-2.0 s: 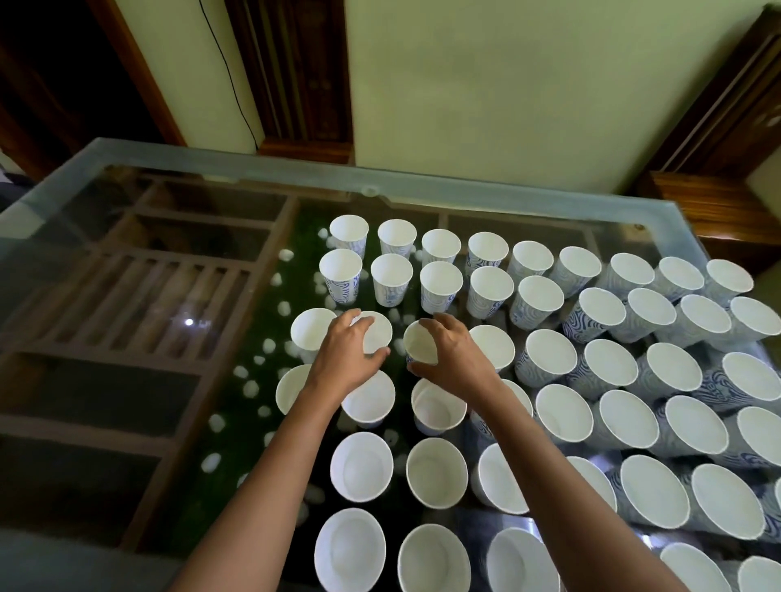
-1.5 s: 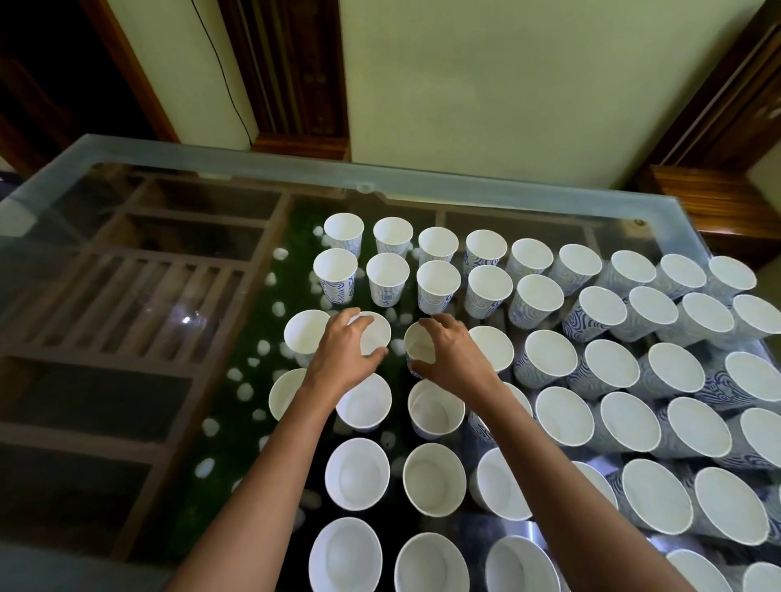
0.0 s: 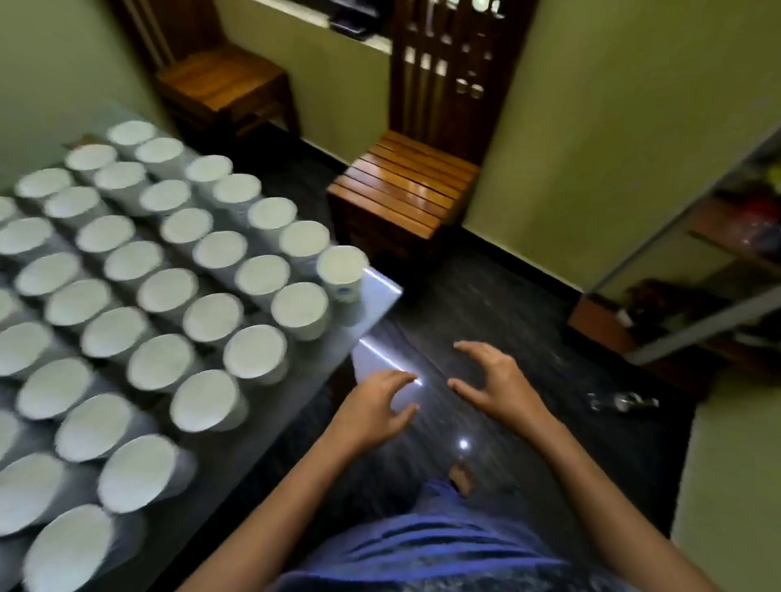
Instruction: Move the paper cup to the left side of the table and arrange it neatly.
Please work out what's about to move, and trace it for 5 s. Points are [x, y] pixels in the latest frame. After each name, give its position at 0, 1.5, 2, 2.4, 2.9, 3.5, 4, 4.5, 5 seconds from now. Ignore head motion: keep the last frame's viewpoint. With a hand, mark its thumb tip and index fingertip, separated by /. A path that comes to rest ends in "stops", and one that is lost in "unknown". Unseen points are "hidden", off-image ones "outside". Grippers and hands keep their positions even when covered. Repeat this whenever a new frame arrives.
left hand: [414, 406]/[411, 375] [391, 217]/[375, 223] [314, 175]/[302, 181] [241, 138]/[232, 146] [142, 91]/[135, 98] [1, 100]/outside outside outside outside
right hand: [449, 383]/[455, 346] [418, 188]/[402, 188] [327, 158]/[315, 160] [256, 118]/[247, 122] [171, 80]/[163, 86] [3, 81]/outside outside outside outside

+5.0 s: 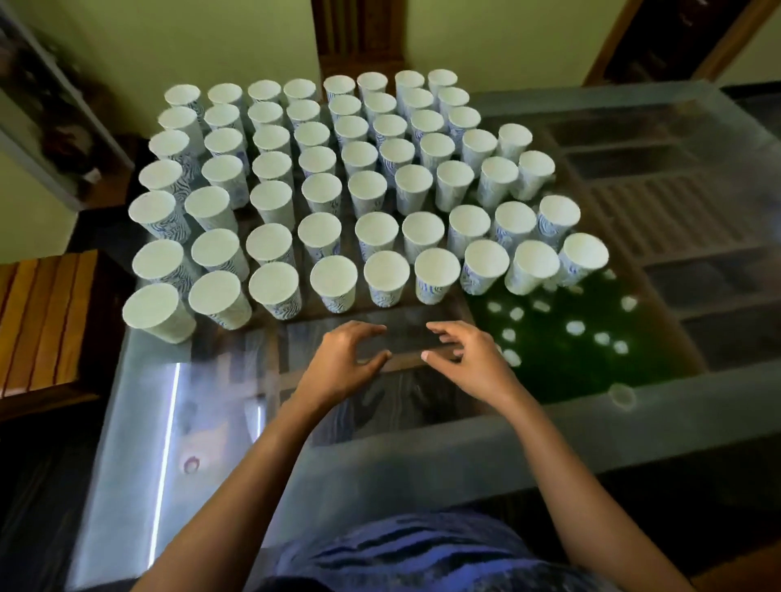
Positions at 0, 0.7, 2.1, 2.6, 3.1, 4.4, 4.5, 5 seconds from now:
white paper cup with blue pattern: [555, 220] [555, 220] [555, 220] [555, 220] [555, 220] [556, 215] [555, 216] [553, 199]
white paper cup with blue pattern: [512, 226] [512, 226] [512, 226] [512, 226] [508, 224] [517, 204] stops
white paper cup with blue pattern: [467, 228] [467, 228] [467, 228] [467, 228] [469, 227] [467, 211] stops
white paper cup with blue pattern: [422, 234] [422, 234] [418, 218] stops
left hand: [387, 353]/[383, 327] [391, 241]/[378, 215] [385, 236]/[370, 205] [437, 220]/[427, 191] [485, 230]/[473, 200] [530, 211]/[516, 182] stops
right hand: [423, 354]/[425, 324] [428, 230]/[425, 203] [412, 228]/[408, 193] [470, 216]/[471, 184] [506, 232]/[500, 194] [555, 225]/[556, 188] [553, 225]/[556, 188] [550, 209]/[558, 172]

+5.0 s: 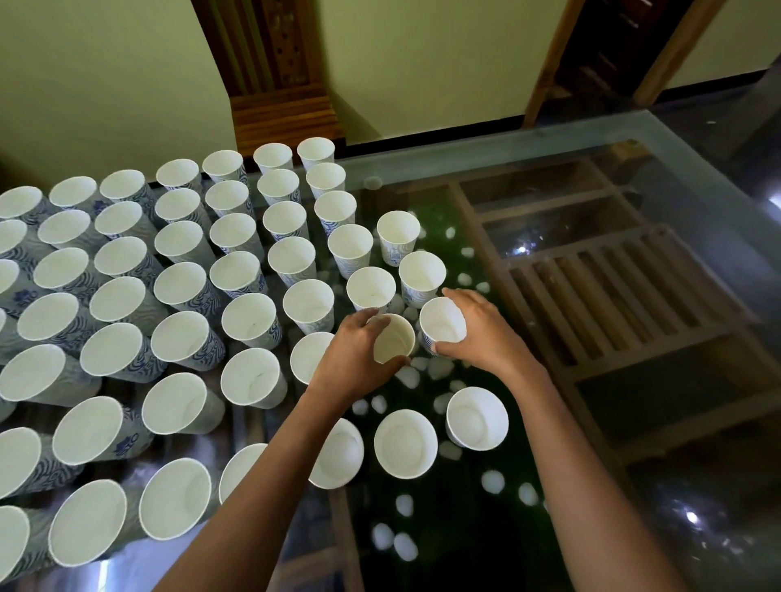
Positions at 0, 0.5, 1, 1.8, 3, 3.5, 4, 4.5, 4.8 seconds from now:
white paper cup with blue pattern: [476, 419] [472, 417] [469, 397] [472, 387] stops
white paper cup with blue pattern: [405, 444] [409, 442] [411, 421] [412, 405] stops
white paper cup with blue pattern: [336, 453] [336, 453] [336, 453] [333, 454] [333, 437] [337, 430] stops
white paper cup with blue pattern: [245, 475] [245, 475] [245, 475] [264, 477] [272, 453] [274, 448] [274, 448] [274, 448] [271, 454]
white paper cup with blue pattern: [178, 498] [178, 498] [178, 498] [178, 498] [178, 498] [176, 501] [179, 492] [168, 494] [182, 482]
white paper cup with blue pattern: [94, 520] [94, 520] [94, 520] [94, 520] [94, 520] [100, 516] [110, 509] [109, 510] [101, 515]
left hand: [404, 360]/[386, 316] [431, 457]/[414, 393] [426, 454]/[419, 390] [305, 516]/[284, 452] [279, 495]/[258, 432] [121, 553]/[93, 503] [107, 553]/[84, 497] [132, 540]/[111, 483] [196, 521]/[178, 459]
right hand: [432, 346]/[444, 288] [457, 440]/[464, 370] [467, 419]/[467, 360] [333, 498]/[324, 425] [298, 475]/[291, 409] [168, 541]/[159, 465] [161, 532]/[161, 460] [186, 511]/[195, 431] [251, 496]/[251, 418]

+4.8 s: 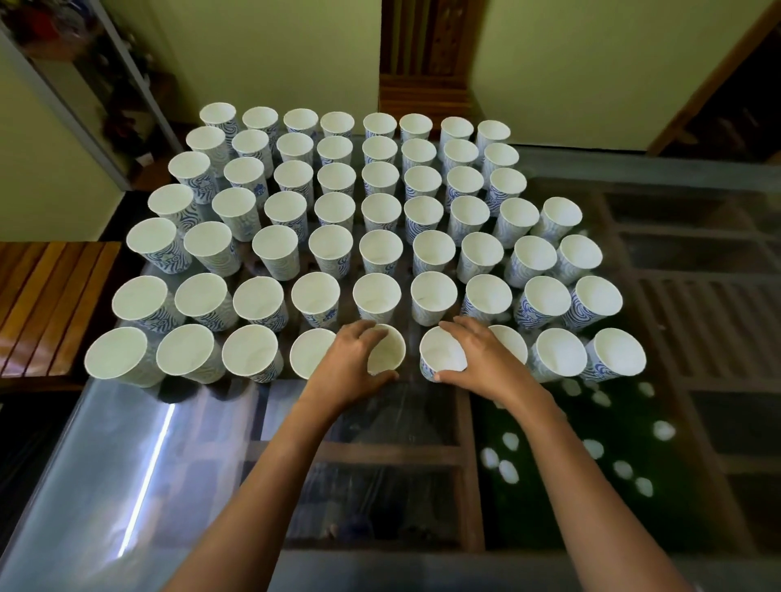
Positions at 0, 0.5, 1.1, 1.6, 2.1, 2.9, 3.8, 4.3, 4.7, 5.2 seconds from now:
left hand: [393, 378]/[382, 332] [389, 372]/[381, 330] [453, 375]/[440, 329] [456, 373]/[445, 326] [512, 374]/[496, 326] [522, 378]/[512, 330] [525, 397]/[512, 353] outside outside outside
right hand: [434, 374]/[439, 320] [432, 371]/[438, 320] [482, 371]/[491, 315] [489, 372]/[494, 321] [544, 371]/[555, 316] [592, 366]/[603, 317] [586, 398]/[599, 350] outside outside outside

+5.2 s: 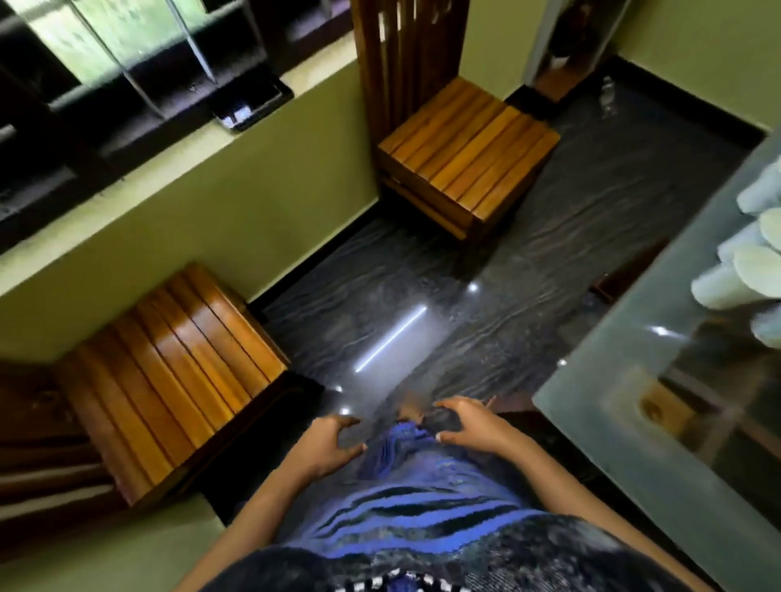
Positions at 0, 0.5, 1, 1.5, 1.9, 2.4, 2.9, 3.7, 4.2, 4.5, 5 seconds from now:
left hand: [367, 443]/[360, 416] [372, 259]/[373, 247] [481, 192]/[489, 190] [607, 145]/[612, 148] [658, 95]/[660, 97] [719, 31]/[717, 35] outside outside outside outside outside
right hand: [437, 434]/[435, 404] [440, 284]/[448, 269] [509, 236]/[522, 230] [613, 183]/[625, 184] [673, 131]/[677, 134] [753, 48]/[754, 53] outside outside outside outside outside

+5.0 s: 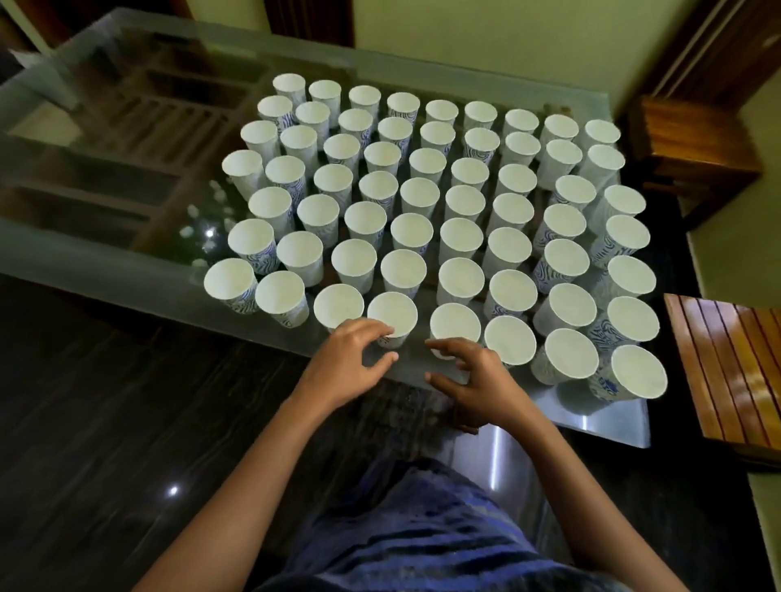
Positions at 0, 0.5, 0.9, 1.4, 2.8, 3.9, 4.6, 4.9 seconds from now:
left hand: [392, 353]/[391, 328] [365, 262]/[364, 243] [382, 276]/[388, 257] [386, 336]/[396, 298] [397, 294]/[397, 268] [404, 291]/[404, 263] [384, 330]/[384, 291] [349, 323]/[346, 284]
right hand: [427, 376]/[423, 340] [399, 276]/[397, 250] [411, 279]/[415, 254] [422, 332]/[448, 296] [436, 322]/[456, 287] [439, 303]/[459, 268] [419, 345]/[433, 297] [372, 332]/[382, 285]

